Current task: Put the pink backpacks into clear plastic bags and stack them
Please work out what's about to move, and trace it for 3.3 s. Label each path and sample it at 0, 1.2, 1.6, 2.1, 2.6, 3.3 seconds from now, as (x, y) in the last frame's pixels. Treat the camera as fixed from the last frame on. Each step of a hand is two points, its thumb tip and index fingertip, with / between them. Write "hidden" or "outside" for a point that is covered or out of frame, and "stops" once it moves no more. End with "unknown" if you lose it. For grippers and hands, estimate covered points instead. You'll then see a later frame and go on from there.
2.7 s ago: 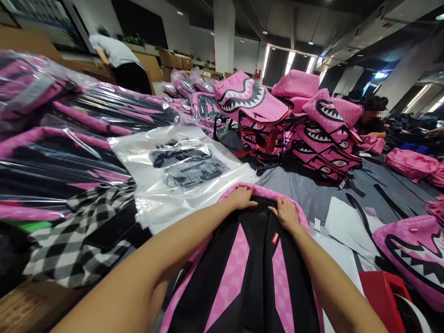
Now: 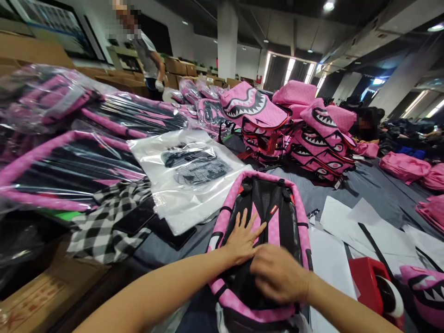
pink and black backpack: (260, 245) (262, 216) stops
clear plastic bag: (189, 174) (187, 175) (164, 175) (157, 183) (155, 195) (160, 207)
left hand: (265, 245)/(266, 225) (256, 223)/(256, 213) (217, 193)/(225, 191) (188, 223)/(192, 238) (165, 239)/(171, 253) (126, 280)/(144, 253)
right hand: (259, 275)/(254, 270) (210, 185)/(217, 187) (212, 180)/(219, 183) (197, 188)/(199, 194) (184, 206)/(187, 214) (218, 198)/(211, 199)

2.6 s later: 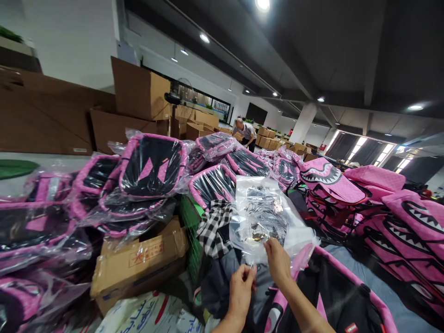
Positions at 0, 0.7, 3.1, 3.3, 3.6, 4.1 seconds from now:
pink and black backpack: (326, 303) (326, 303) (326, 303) (326, 303) (327, 312) (329, 326)
clear plastic bag: (265, 227) (268, 237) (336, 327) outside outside outside
left hand: (256, 263)/(250, 279) (233, 280)/(242, 266) (269, 272)/(271, 270) (266, 283)/(261, 279) unknown
right hand: (267, 243)/(266, 251) (291, 250)/(285, 248) unknown

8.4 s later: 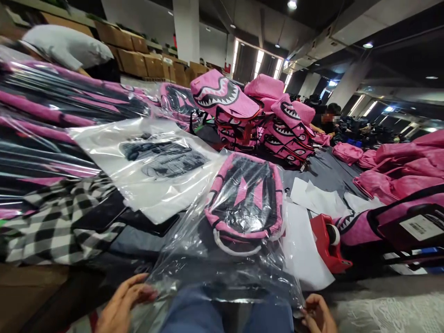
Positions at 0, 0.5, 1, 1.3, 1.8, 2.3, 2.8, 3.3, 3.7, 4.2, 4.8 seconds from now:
clear plastic bag: (239, 227) (243, 224) (243, 224) (242, 221) (243, 210) (243, 210) (244, 207) stops
left hand: (137, 281)/(139, 277) (168, 246)/(162, 260) (161, 246)/(164, 238) (159, 260)/(164, 246) (169, 226)/(168, 236) (233, 248)/(225, 245) (236, 230)/(227, 234) stops

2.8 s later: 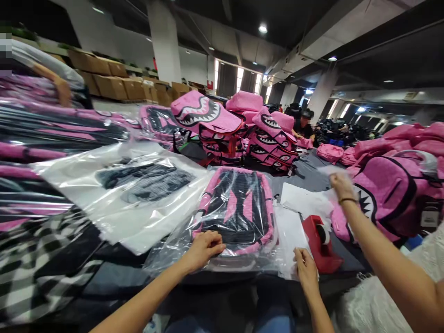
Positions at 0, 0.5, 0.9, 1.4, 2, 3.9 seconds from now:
left hand: (225, 246)/(215, 252) (226, 245)/(217, 252) (225, 245)/(216, 252) (223, 246)/(216, 252) (223, 247)/(217, 252) (203, 245)/(193, 248)
right hand: (297, 248)/(295, 256) (333, 246)/(333, 255) (341, 269)/(342, 281) (249, 254)/(259, 257) (247, 265)/(238, 248) (289, 248)/(288, 258)

